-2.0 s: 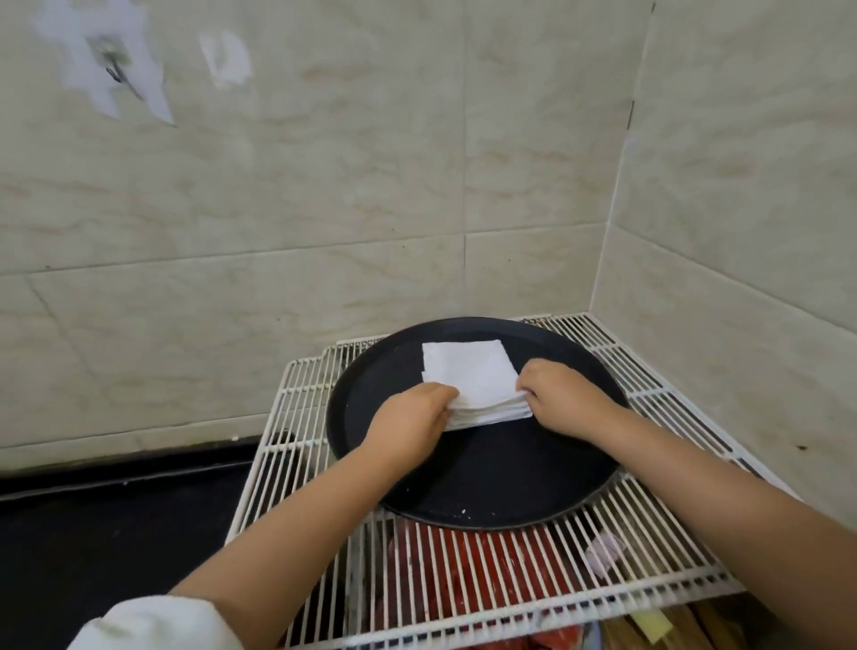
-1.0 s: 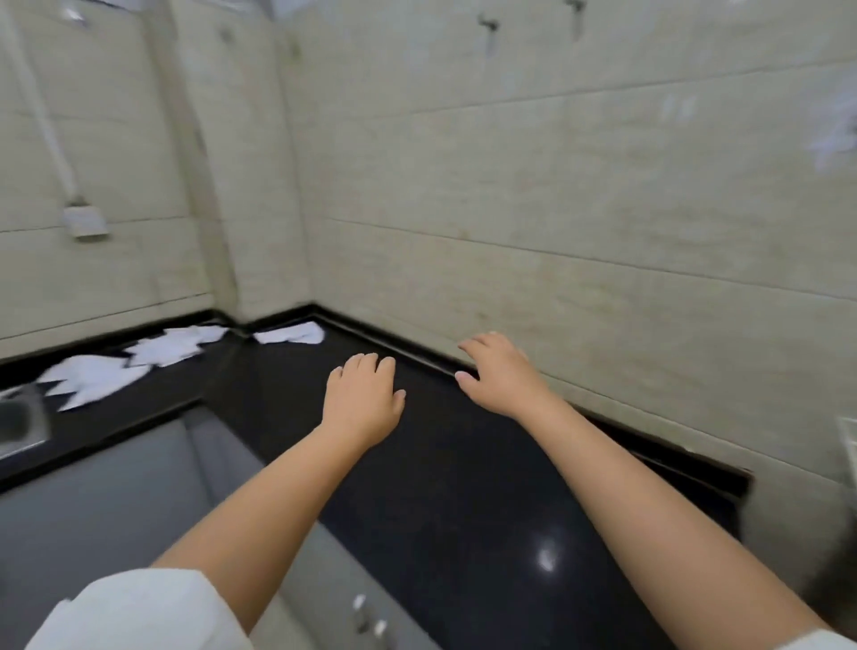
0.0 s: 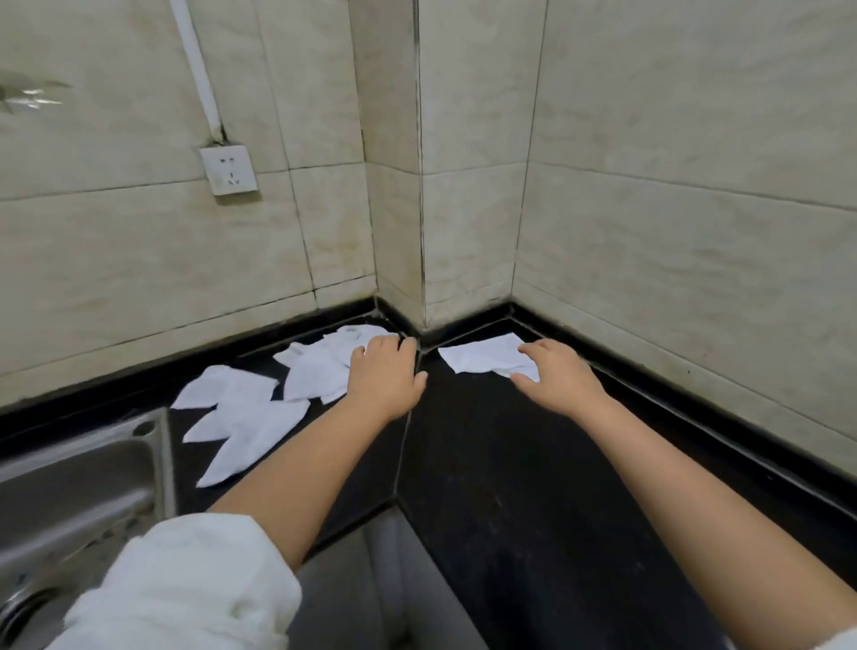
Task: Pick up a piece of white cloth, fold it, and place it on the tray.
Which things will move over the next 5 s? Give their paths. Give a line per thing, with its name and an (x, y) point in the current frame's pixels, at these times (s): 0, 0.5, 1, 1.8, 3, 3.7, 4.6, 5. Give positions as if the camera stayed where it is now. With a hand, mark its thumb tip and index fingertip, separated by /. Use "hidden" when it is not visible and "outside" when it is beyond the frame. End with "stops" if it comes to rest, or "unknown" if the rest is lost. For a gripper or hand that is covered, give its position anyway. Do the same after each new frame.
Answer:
white cloth: (487, 355) (487, 355) (492, 355) (483, 352) (528, 509) (530, 510) (540, 487) (547, 497)
left hand: (423, 368)/(409, 342) (447, 366)/(443, 356) (475, 379)/(476, 375) (496, 383)/(496, 369) (486, 473)/(485, 486) (500, 448)/(501, 451) (486, 478)/(476, 485) (511, 479)/(513, 446)
right hand: (514, 372)/(522, 346) (524, 382)/(533, 376) (532, 383)/(531, 388) (514, 371)/(515, 374) (602, 587)/(590, 596) (617, 538)/(608, 529) (603, 559)/(617, 568) (604, 565)/(614, 583)

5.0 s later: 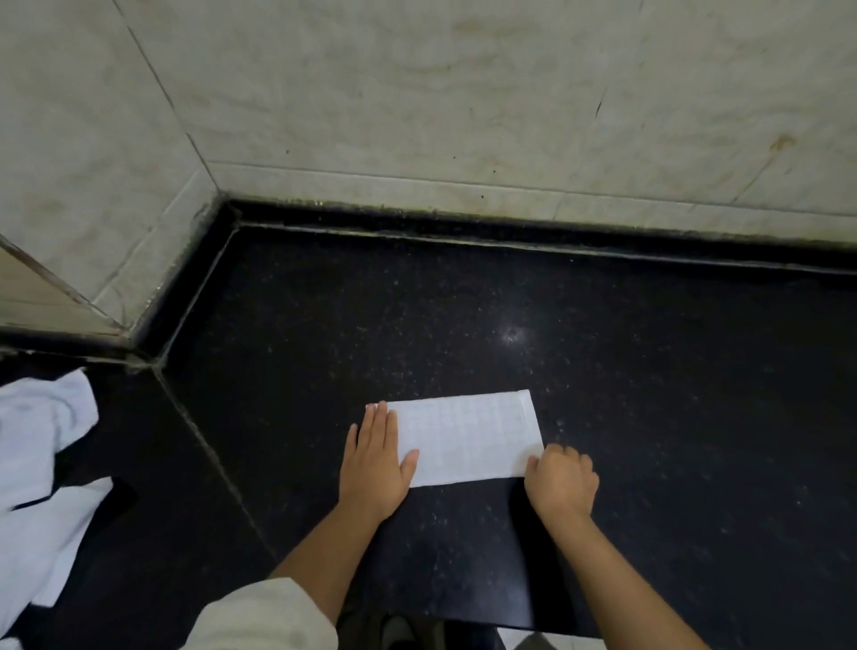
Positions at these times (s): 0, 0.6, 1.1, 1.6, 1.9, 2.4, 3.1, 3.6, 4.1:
white cloth: (463, 437) (411, 436) (404, 440) (405, 438) (427, 439) outside outside outside outside
left hand: (411, 442)/(384, 401) (317, 483)/(304, 470) (313, 485)/(300, 444) (396, 510)/(394, 503) (409, 475)/(416, 464) outside outside outside outside
right hand: (542, 451)/(551, 454) (387, 473)/(387, 478) (374, 492)/(368, 482) (459, 506)/(439, 486) (468, 459)/(451, 440) outside unknown

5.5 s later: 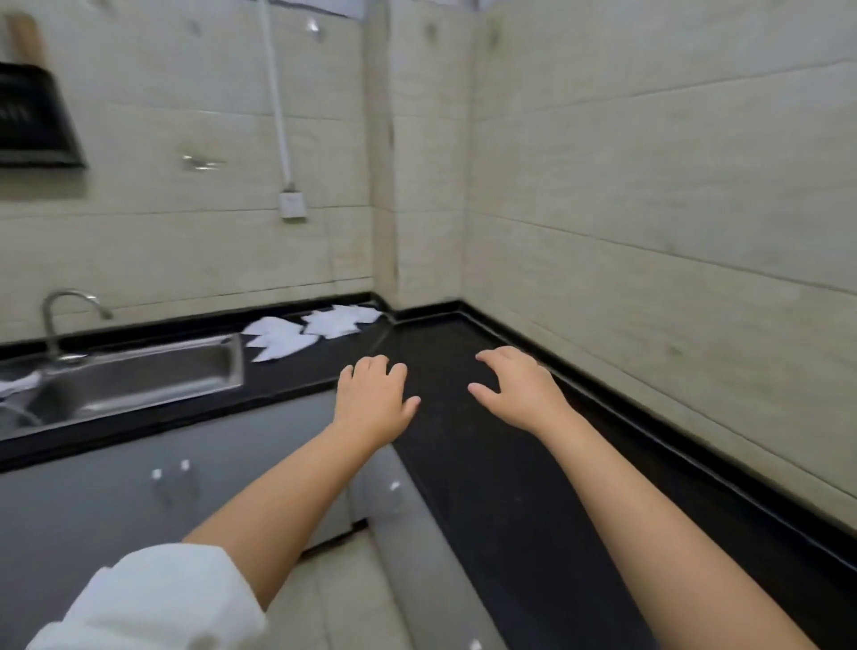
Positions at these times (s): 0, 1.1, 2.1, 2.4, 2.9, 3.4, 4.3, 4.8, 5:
white cloth: (331, 326) (328, 323) (366, 353) (402, 370) (462, 383) (488, 367) (466, 408) (473, 414) (473, 421)
left hand: (417, 393)/(400, 368) (291, 295)/(289, 292) (348, 327)/(348, 330) (387, 331)/(383, 338) (445, 330)/(444, 336) (453, 332)/(457, 343) (433, 371)/(435, 376) (457, 357)/(455, 358) (458, 362)/(457, 364)
right hand: (470, 380)/(476, 350) (330, 304)/(332, 301) (360, 312)/(359, 316) (397, 318)/(394, 323) (466, 330)/(462, 334) (474, 342)/(475, 352) (444, 396)/(443, 401) (497, 384)/(494, 386) (502, 392)/(500, 393)

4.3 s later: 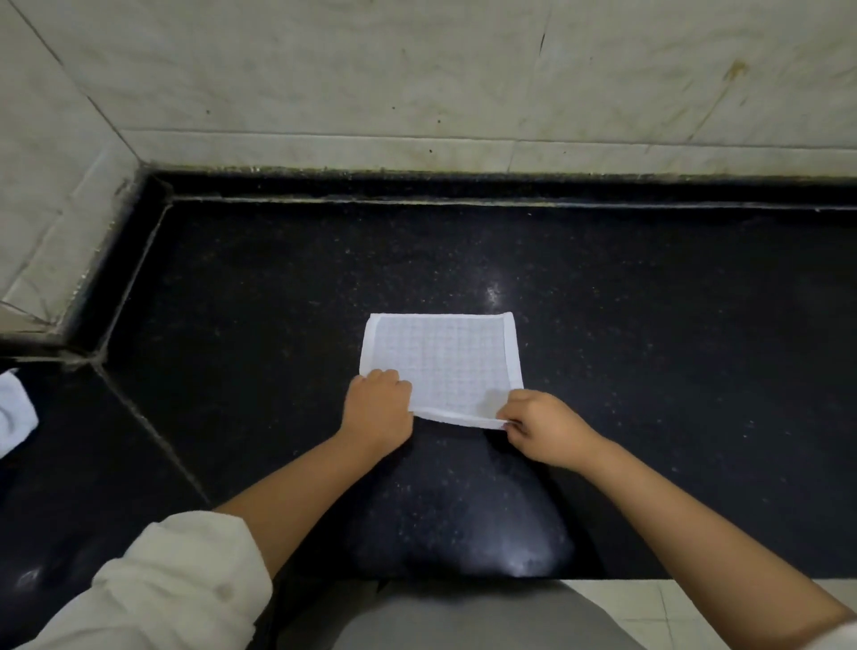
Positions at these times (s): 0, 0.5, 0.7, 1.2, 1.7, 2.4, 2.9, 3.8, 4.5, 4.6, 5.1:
white cloth: (443, 366) (444, 349) (441, 349) (443, 357) (432, 340) (434, 365) (389, 361) (386, 365) (835, 446) outside outside
left hand: (401, 394)/(401, 393) (371, 318)/(375, 325) (366, 319)/(369, 325) (372, 328)/(387, 315) (351, 379)/(345, 379) (389, 365)/(368, 330) (290, 401)/(281, 390) (383, 418)/(378, 394) (814, 410)/(779, 397) outside outside
right hand: (507, 422)/(497, 425) (507, 308)/(491, 312) (509, 309)/(491, 309) (518, 319)/(508, 324) (517, 384)/(508, 372) (499, 377)/(500, 383) (364, 414)/(358, 409) (427, 421)/(412, 412) outside outside outside

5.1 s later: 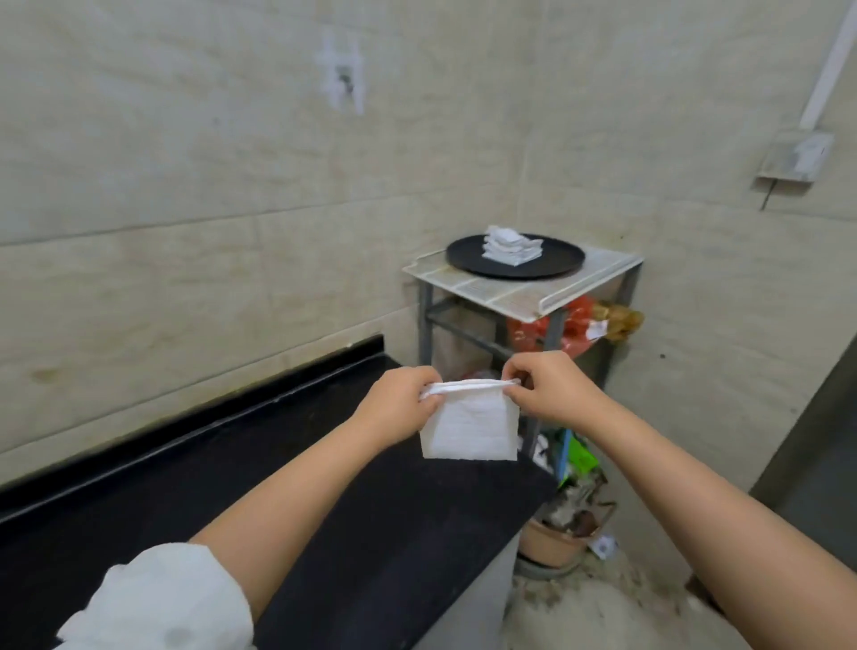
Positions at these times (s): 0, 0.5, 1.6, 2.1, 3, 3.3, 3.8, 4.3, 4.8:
white cloth: (470, 421) (542, 238) (517, 229) hidden hidden hidden hidden hidden hidden
left hand: (438, 391)/(438, 393) (515, 225)/(521, 223) (508, 234)/(496, 233) (413, 335)/(375, 333) unknown
right hand: (509, 381)/(503, 388) (567, 217)/(558, 212) (530, 235)/(519, 233) (434, 299)/(399, 286) unknown

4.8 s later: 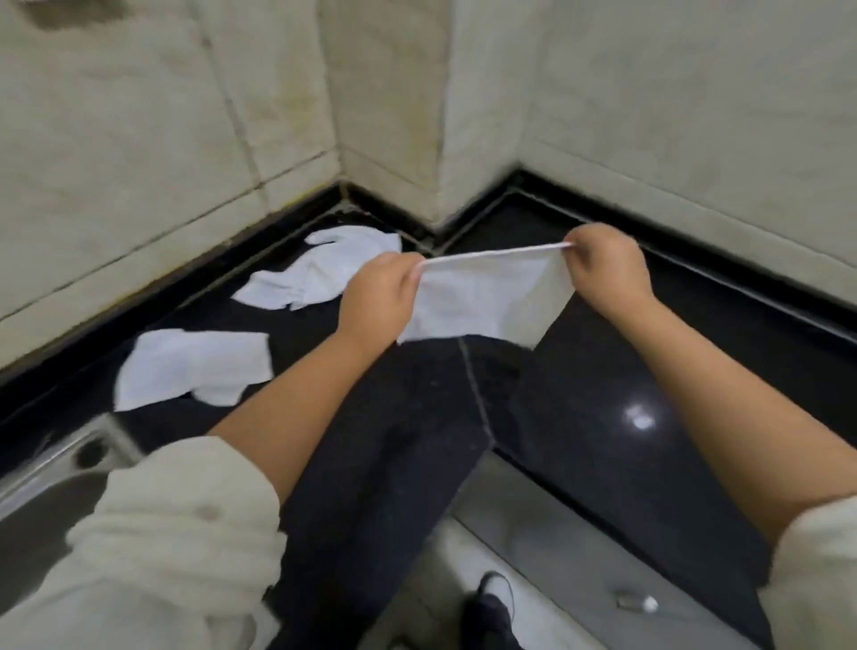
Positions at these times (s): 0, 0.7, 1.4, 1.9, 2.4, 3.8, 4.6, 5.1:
white cloth: (482, 296) (657, 443) (643, 430) (711, 361) (673, 412) (638, 381) stops
left hand: (424, 254)/(422, 264) (589, 427)/(585, 430) (591, 364)/(585, 363) (626, 342)/(615, 348) (619, 387)/(617, 365) (574, 354)/(567, 330) (560, 365)/(559, 345) (562, 360)/(562, 337)
right hand: (574, 245)/(567, 249) (755, 505)/(731, 507) (730, 432)/(715, 422) (808, 421)/(794, 412) (751, 460)/(763, 474) (623, 391)/(616, 393) (609, 393)/(603, 392) (585, 407)/(589, 395)

